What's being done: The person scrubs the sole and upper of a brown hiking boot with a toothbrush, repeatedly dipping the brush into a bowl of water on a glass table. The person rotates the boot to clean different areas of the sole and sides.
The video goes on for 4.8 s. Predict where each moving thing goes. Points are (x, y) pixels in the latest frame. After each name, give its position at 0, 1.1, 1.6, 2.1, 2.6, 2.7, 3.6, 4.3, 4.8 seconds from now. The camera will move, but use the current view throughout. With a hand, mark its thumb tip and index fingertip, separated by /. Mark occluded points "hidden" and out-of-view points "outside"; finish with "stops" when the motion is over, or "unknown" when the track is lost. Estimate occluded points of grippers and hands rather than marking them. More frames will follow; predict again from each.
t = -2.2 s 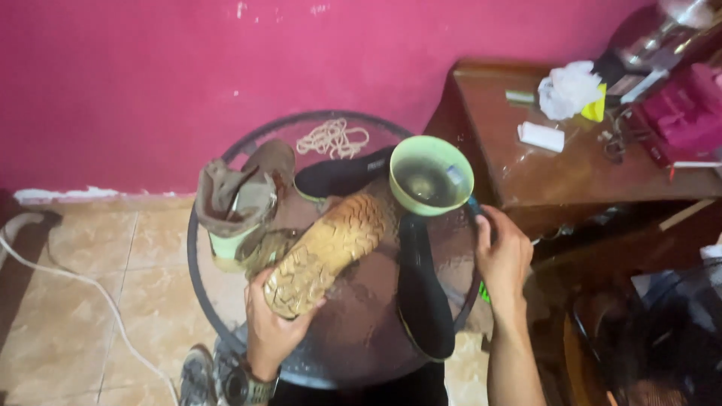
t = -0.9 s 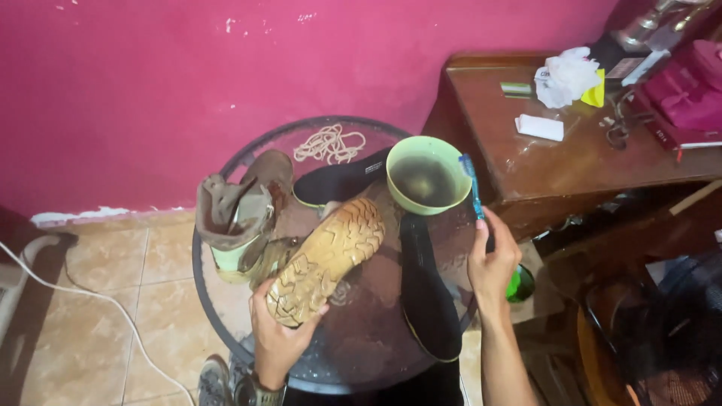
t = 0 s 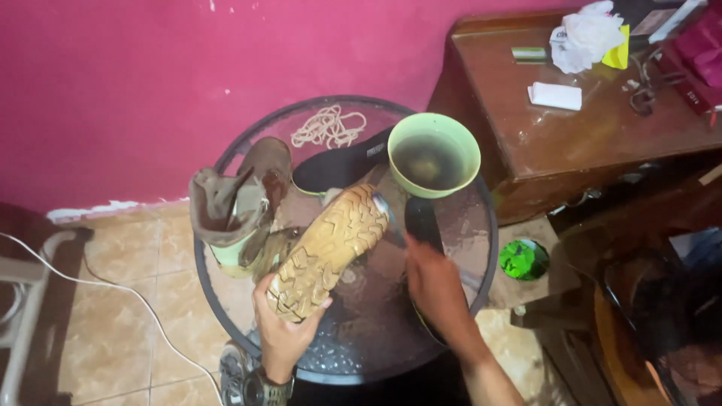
blue toothbrush: (397, 229) (394, 226) (392, 227) (395, 224) (388, 239) (391, 232) (356, 268) (327, 286) (321, 306)
right hand: (409, 259)/(403, 233) (400, 253)/(397, 218) (393, 237)/(408, 246) (401, 252)/(402, 222) (400, 270)/(394, 249) (403, 265)/(399, 243) (378, 297)/(373, 303) (378, 306)/(353, 288) (376, 328)/(347, 310)

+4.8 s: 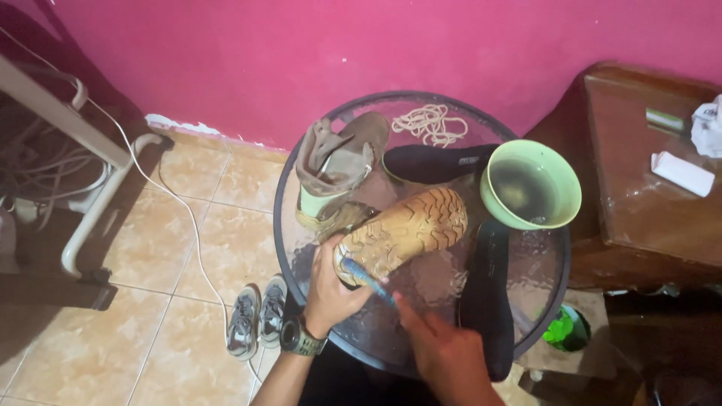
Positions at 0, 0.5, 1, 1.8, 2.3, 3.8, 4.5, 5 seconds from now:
blue toothbrush: (373, 285) (375, 280) (389, 269) (374, 286) (382, 297) (373, 296) (419, 260) (461, 240)
right hand: (416, 327)/(399, 299) (435, 330)/(403, 292) (445, 320)/(414, 278) (431, 335)/(400, 295) (454, 344)/(412, 303) (401, 337)/(394, 314) (436, 304)/(426, 298) (466, 276)/(470, 255)

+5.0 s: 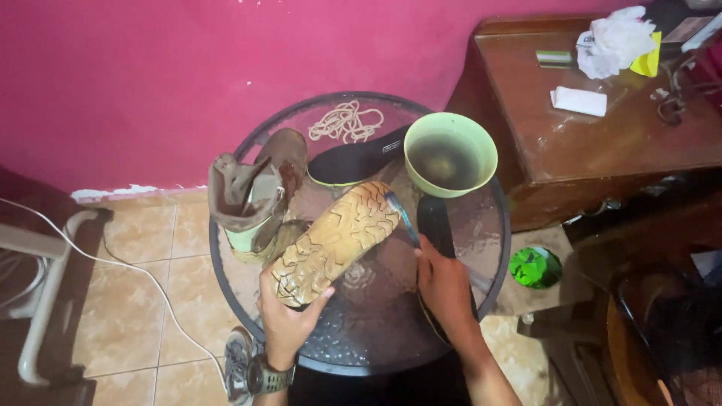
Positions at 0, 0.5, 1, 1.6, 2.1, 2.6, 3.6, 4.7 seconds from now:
blue toothbrush: (406, 224) (401, 221) (374, 242) (355, 264) (353, 253) (349, 274) (370, 277) (398, 269)
left hand: (331, 291)/(283, 259) (331, 291)/(283, 260) (328, 290)/(284, 262) (333, 290)/(286, 259) (335, 292)/(285, 261) (337, 296)/(290, 260) (322, 304)/(317, 263) (306, 270)/(286, 256)
right hand: (420, 256)/(419, 235) (399, 238)/(407, 218) (396, 279)/(383, 254) (388, 304)/(370, 265) (384, 287)/(384, 289) (377, 307)/(367, 303) (401, 316)/(391, 289) (421, 300)/(415, 283)

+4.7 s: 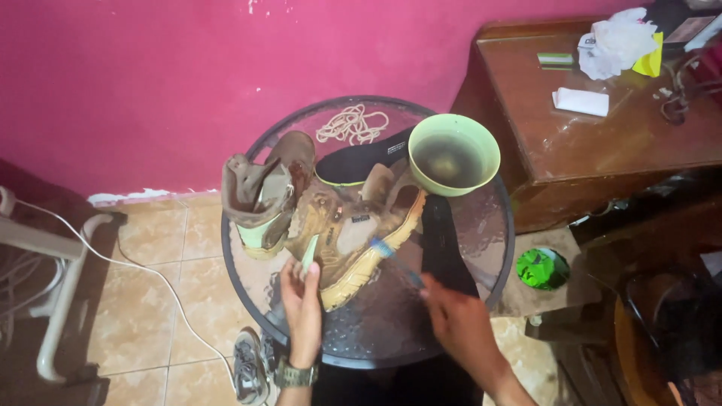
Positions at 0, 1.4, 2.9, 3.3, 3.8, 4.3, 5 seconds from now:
brown hiking boot: (352, 235) (352, 243) (367, 255) (368, 255) (367, 261) (369, 254) (364, 253)
blue toothbrush: (403, 267) (447, 244) (371, 315) (359, 333) (372, 289) (358, 283) (353, 292)
left hand: (313, 267)/(294, 255) (322, 275)/(286, 255) (311, 277)/(304, 260) (314, 277)/(307, 256) (315, 278)/(313, 260) (299, 278)/(310, 256) (342, 306)/(305, 248)
right hand: (425, 298)/(419, 281) (467, 277)/(459, 262) (401, 344)/(390, 334) (389, 357)/(380, 336) (403, 317)/(390, 303) (396, 302)/(379, 286) (406, 321)/(376, 290)

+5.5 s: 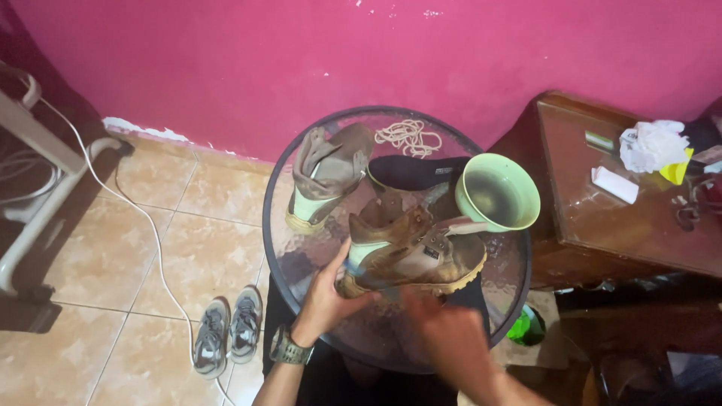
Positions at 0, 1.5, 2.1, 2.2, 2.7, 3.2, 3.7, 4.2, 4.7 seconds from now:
brown hiking boot: (411, 253) (411, 251) (413, 257) (411, 251) (400, 241) stops
blue toothbrush: (378, 285) (407, 259) (421, 257) (419, 265) (400, 275) (424, 270) (426, 264) (416, 248) (400, 240)
left hand: (378, 296)/(350, 233) (381, 297)/(346, 235) (384, 302)/(355, 238) (381, 297)/(350, 239) (376, 291)/(341, 237) (379, 299)/(347, 234) (379, 292)/(352, 235) (376, 289)/(324, 222) (377, 291)/(327, 224)
right hand: (424, 326)/(406, 290) (436, 293)/(430, 273) (443, 298)/(437, 278) (446, 308)/(439, 282) (435, 302)/(418, 285) (444, 299)/(439, 295) (442, 297)/(444, 279) (427, 282)/(436, 261) (424, 271)/(418, 257)

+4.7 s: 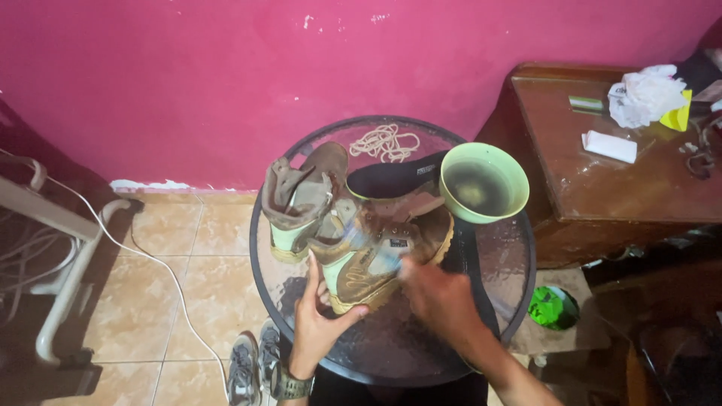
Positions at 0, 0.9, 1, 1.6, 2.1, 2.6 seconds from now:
blue toothbrush: (381, 251) (422, 247) (400, 269) (423, 260) (433, 264) (463, 254)
right hand: (412, 278)/(402, 266) (433, 280)/(434, 266) (406, 310)/(410, 295) (432, 286)/(433, 279) (444, 296)/(446, 284) (477, 284)/(479, 275)

